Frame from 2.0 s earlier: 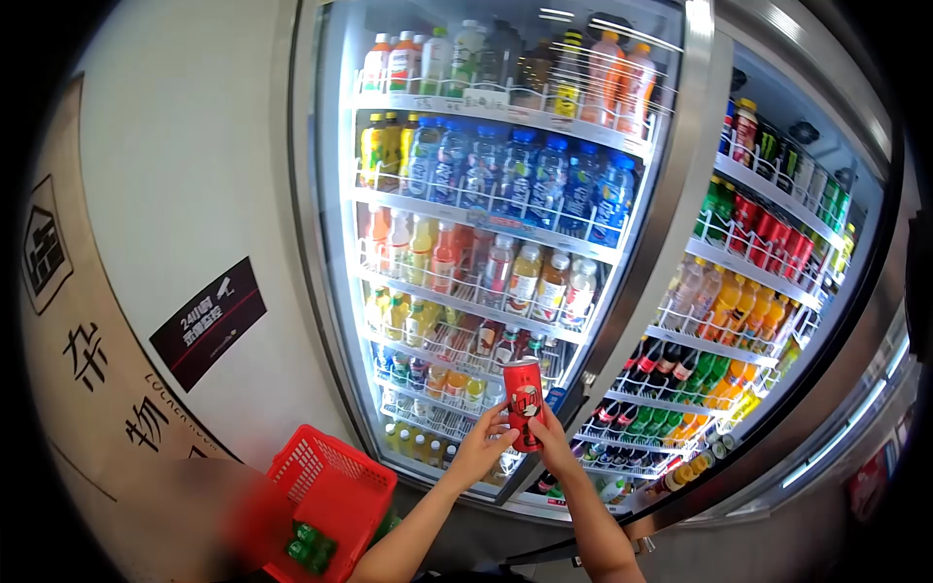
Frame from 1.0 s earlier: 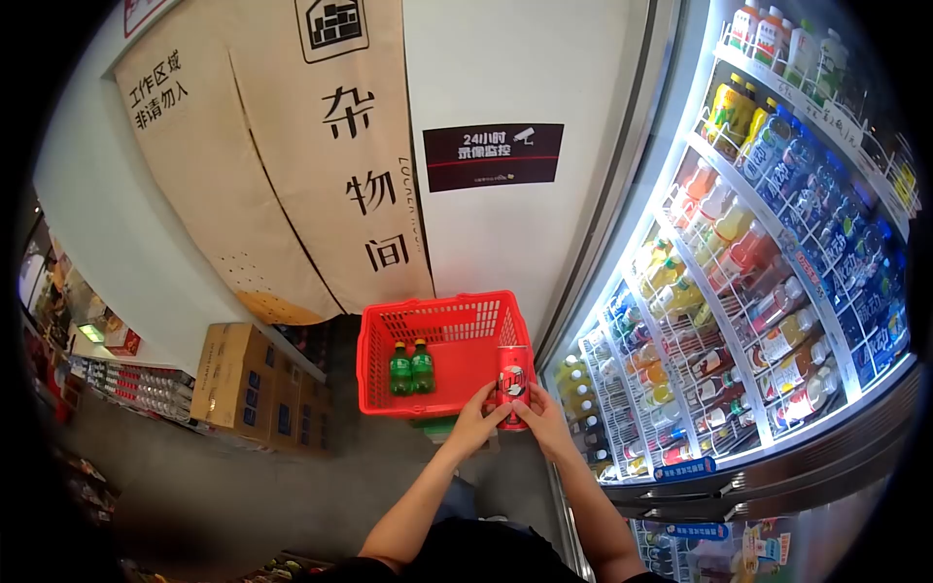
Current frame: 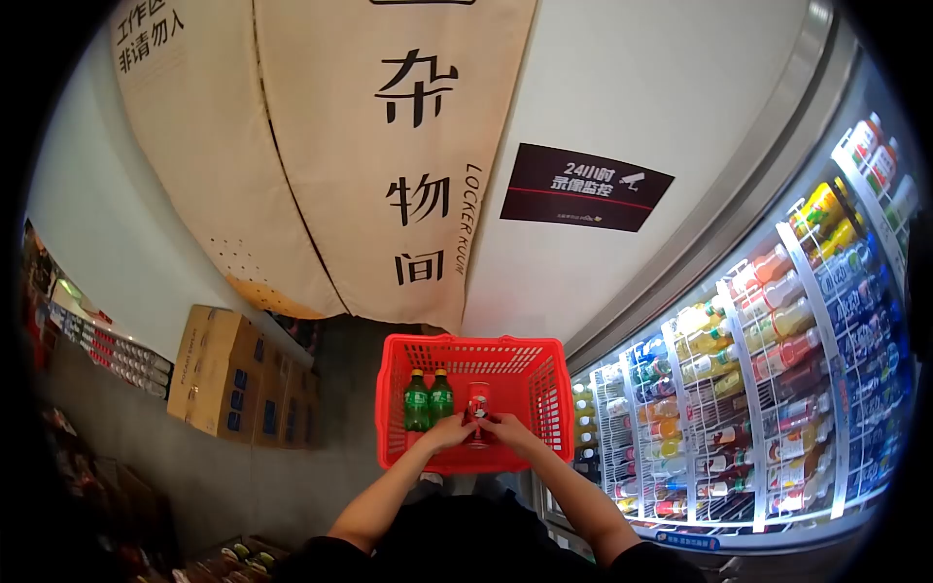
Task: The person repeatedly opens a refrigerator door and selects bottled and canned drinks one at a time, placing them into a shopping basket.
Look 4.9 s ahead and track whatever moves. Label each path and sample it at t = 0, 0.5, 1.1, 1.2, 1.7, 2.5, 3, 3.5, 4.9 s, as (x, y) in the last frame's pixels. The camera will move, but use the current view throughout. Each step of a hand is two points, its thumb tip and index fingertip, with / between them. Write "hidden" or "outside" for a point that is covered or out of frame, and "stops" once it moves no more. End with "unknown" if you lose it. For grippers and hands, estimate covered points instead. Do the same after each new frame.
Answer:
red cola can: (478, 410) (472, 400) (465, 393) (465, 395) (467, 405) stops
left hand: (479, 423)/(467, 418) (476, 418)/(468, 410) (461, 420)/(457, 416) (455, 425)/(450, 420) (441, 444)/(433, 443) (644, 500)/(651, 494) outside/(675, 581) outside outside
right hand: (479, 422)/(478, 424) (472, 404)/(472, 410) (462, 404)/(473, 406) (462, 404)/(474, 402) (504, 399)/(504, 396) (696, 546)/(695, 534) outside outside outside

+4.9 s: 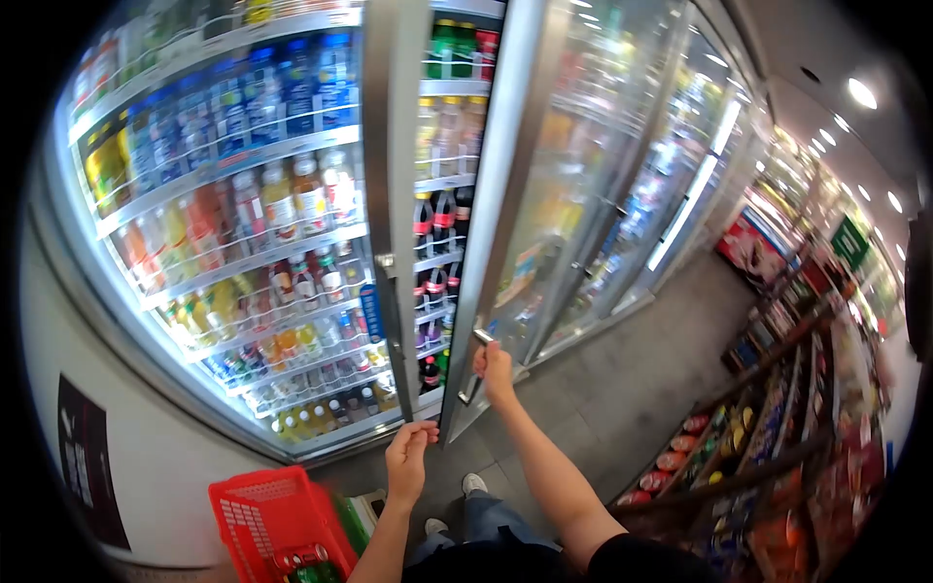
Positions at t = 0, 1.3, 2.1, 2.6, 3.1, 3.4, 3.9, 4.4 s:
red cola can: hidden (549, 54) (549, 54) (549, 54) (540, 53) (549, 49) (580, 57) (591, 205)
glass refrigerator door: (566, 211) (739, 211) stops
left hand: (422, 432)/(432, 426) (593, 388)/(598, 380) (558, 148)/(561, 139) (541, 41)/(542, 35) (531, 51)/(523, 54) (545, 60)/(532, 43) (573, 64)/(567, 46) (569, 203)/(572, 200)
right hand: (495, 340)/(483, 367) (745, 422)/(739, 416) (682, 216)/(666, 213) (596, 101)/(580, 96) (558, 47)/(542, 59) (574, 54)/(558, 55) (590, 79)/(595, 64) (582, 216)/(589, 211)

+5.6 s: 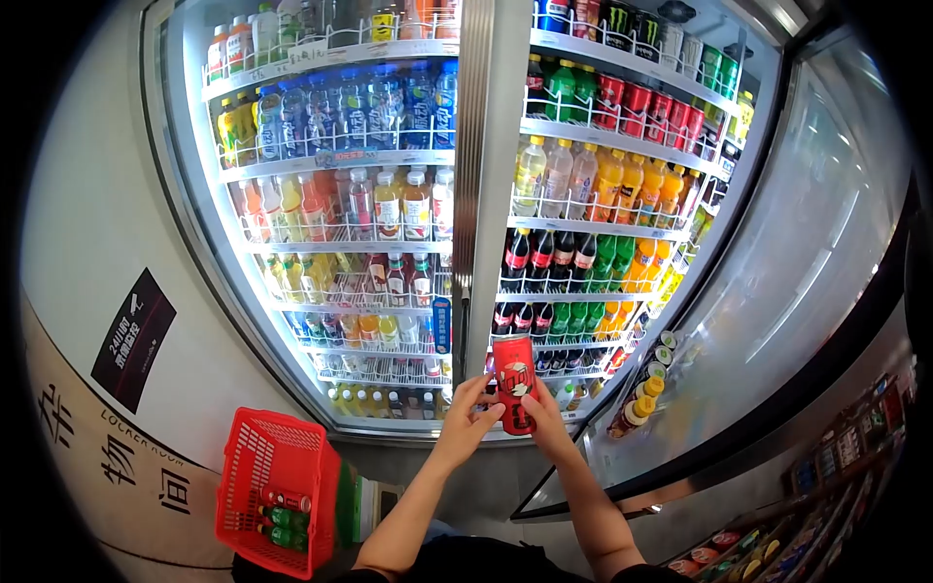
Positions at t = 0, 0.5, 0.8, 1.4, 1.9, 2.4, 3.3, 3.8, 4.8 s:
red cola can: (515, 383) (447, 355) (384, 366) (327, 434) (295, 491) (269, 474) (285, 478) stops
left hand: (500, 408)/(490, 375) (444, 382)/(436, 353) (385, 386)/(376, 366) (342, 447)/(324, 440) (312, 500)/(295, 501) (279, 485)/(269, 483) (295, 480)/(290, 482) (291, 497)/(288, 497) (267, 407)/(263, 395)
right hand: (522, 397)/(519, 372) (453, 366)/(454, 346) (388, 377)/(388, 357) (336, 442)/(327, 429) (308, 493)/(293, 482) (272, 478)/(268, 472) (293, 486)/(297, 480) (287, 487)/(289, 472) (311, 365)/(300, 367)

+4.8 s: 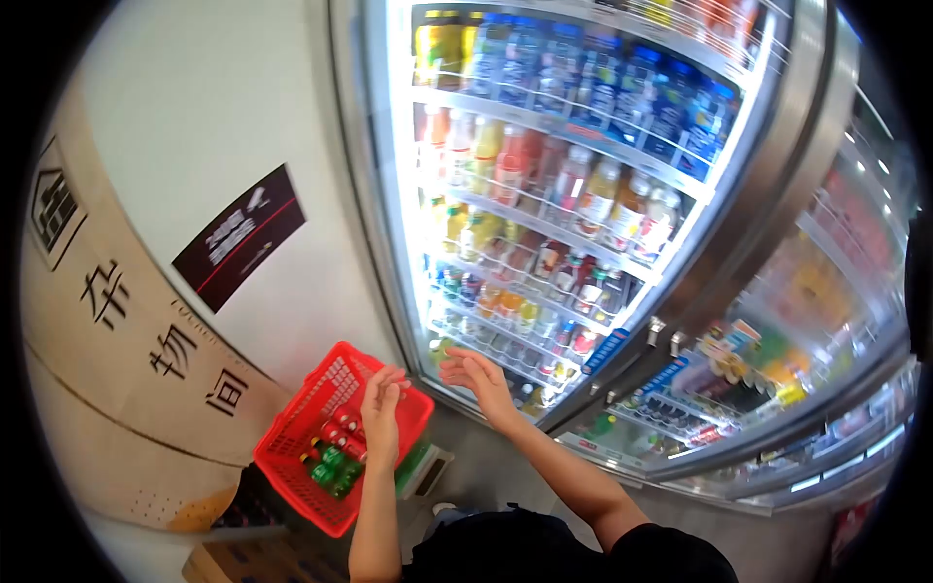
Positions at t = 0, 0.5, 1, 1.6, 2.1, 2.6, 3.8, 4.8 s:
glass refrigerator door: (787, 313) (787, 313) (787, 313) (802, 316) (810, 328) (800, 366) (805, 530) hidden
left hand: (394, 385)/(393, 368) (575, 413)/(577, 397) (632, 388)/(639, 376) (589, 394)/(599, 385) (591, 386)/(601, 384) (603, 429)/(614, 424) outside (772, 387)/(778, 369)
right hand: (469, 359)/(450, 352) (659, 390)/(644, 385) (682, 369)/(671, 370) (666, 346)/(653, 370) (669, 386)/(649, 411) (675, 452)/(647, 458) outside (794, 422)/(789, 411)

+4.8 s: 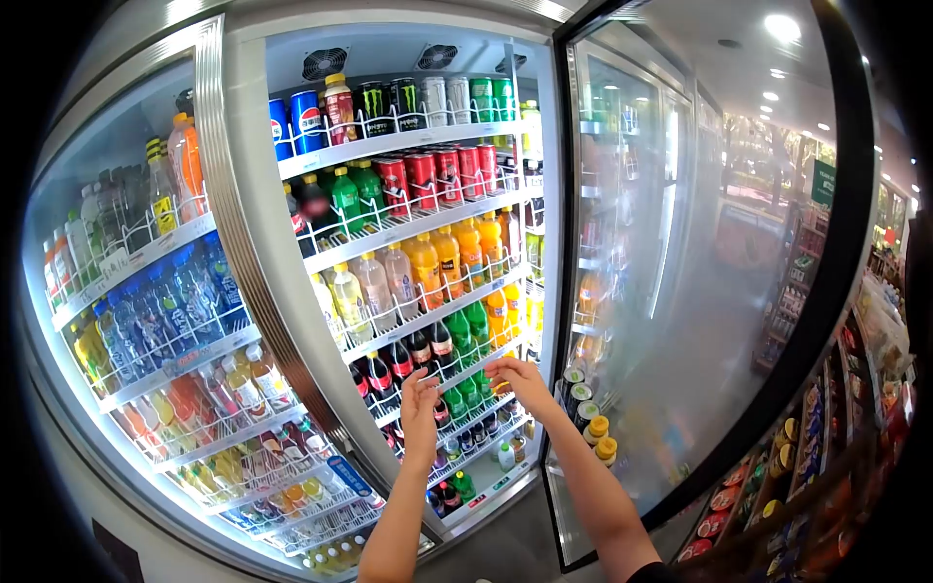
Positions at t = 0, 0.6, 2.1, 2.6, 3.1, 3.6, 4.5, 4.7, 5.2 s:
pale soda water bottle with yellow cap: (348, 299) (348, 299) (376, 290) (437, 369) (409, 467) (332, 517) (252, 564) outside outside
left hand: (432, 390)/(427, 372) (384, 339)/(372, 325) (375, 314)/(354, 291) (419, 383)/(417, 364) (405, 496)/(406, 475) (353, 550)/(330, 528) (280, 581)/(255, 572) outside outside
right hand: (500, 369)/(487, 369) (442, 343)/(431, 338) (393, 299)/(388, 286) (450, 395)/(455, 373) (430, 488)/(421, 465) (357, 533)/(343, 511) (276, 572)/(259, 557) outside/(263, 578) outside

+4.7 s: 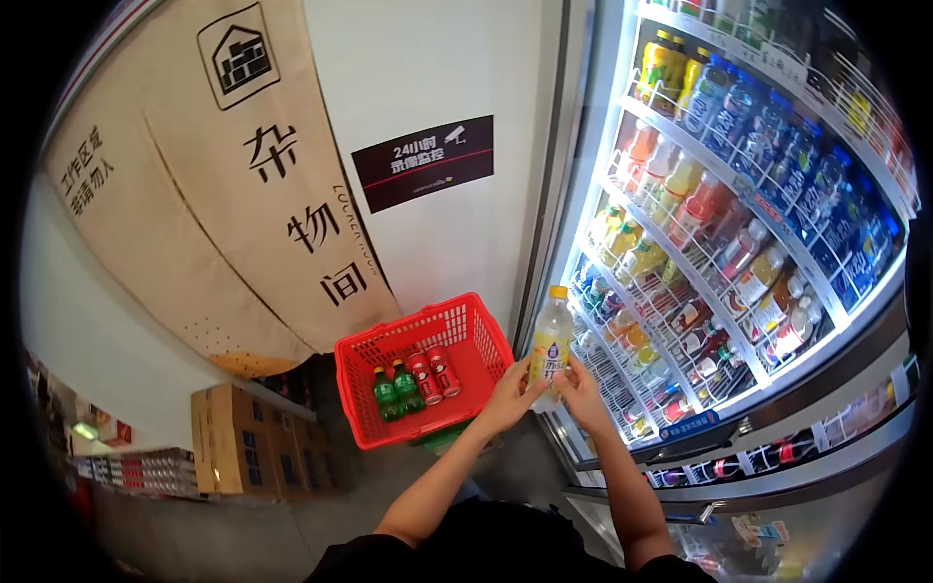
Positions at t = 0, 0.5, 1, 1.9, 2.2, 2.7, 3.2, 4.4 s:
pale soda water bottle with yellow cap: (550, 345) (468, 352) (464, 359) (464, 366) stops
left hand: (545, 383)/(537, 355) (475, 381)/(466, 367) (470, 378)/(470, 375) (475, 394)/(475, 378) (452, 380)/(450, 367) (429, 350)/(433, 336) (592, 404)/(602, 386) (650, 463)/(663, 460)
right hand: (555, 375)/(558, 351) (479, 371)/(481, 347) (464, 372)/(472, 361) (464, 388)/(480, 377) (459, 374)/(474, 368) (498, 356)/(490, 351) (671, 448)/(663, 425) (746, 456)/(720, 468)

